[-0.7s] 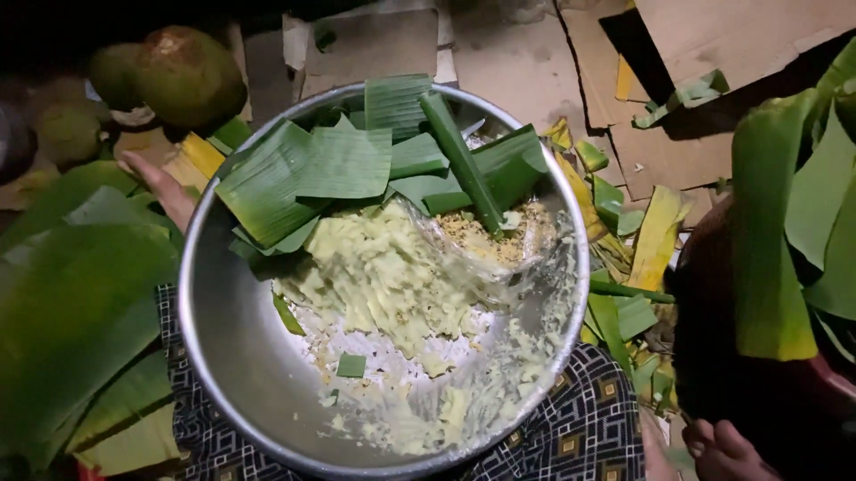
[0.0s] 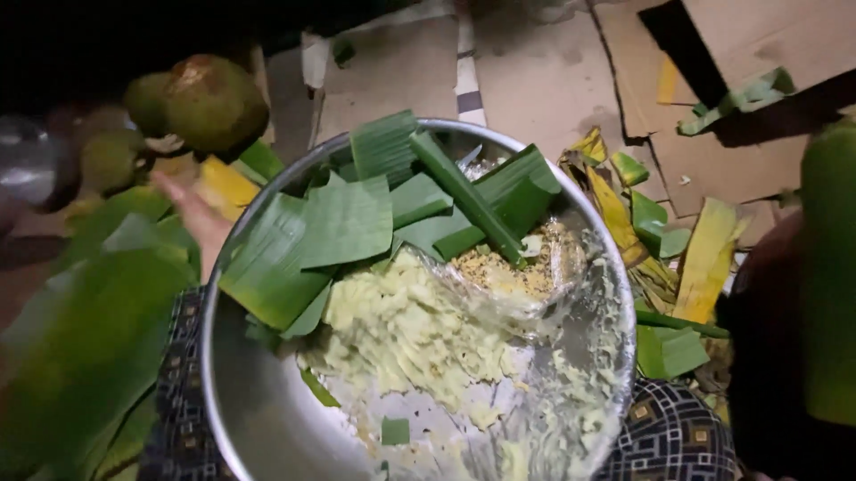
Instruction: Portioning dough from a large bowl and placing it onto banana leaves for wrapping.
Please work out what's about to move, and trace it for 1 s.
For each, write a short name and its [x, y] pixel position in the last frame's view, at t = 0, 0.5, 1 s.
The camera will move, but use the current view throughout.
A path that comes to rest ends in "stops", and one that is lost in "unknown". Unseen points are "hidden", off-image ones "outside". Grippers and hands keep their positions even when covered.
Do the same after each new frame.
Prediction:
pale yellow dough: [408, 327] [327, 325] [365, 315]

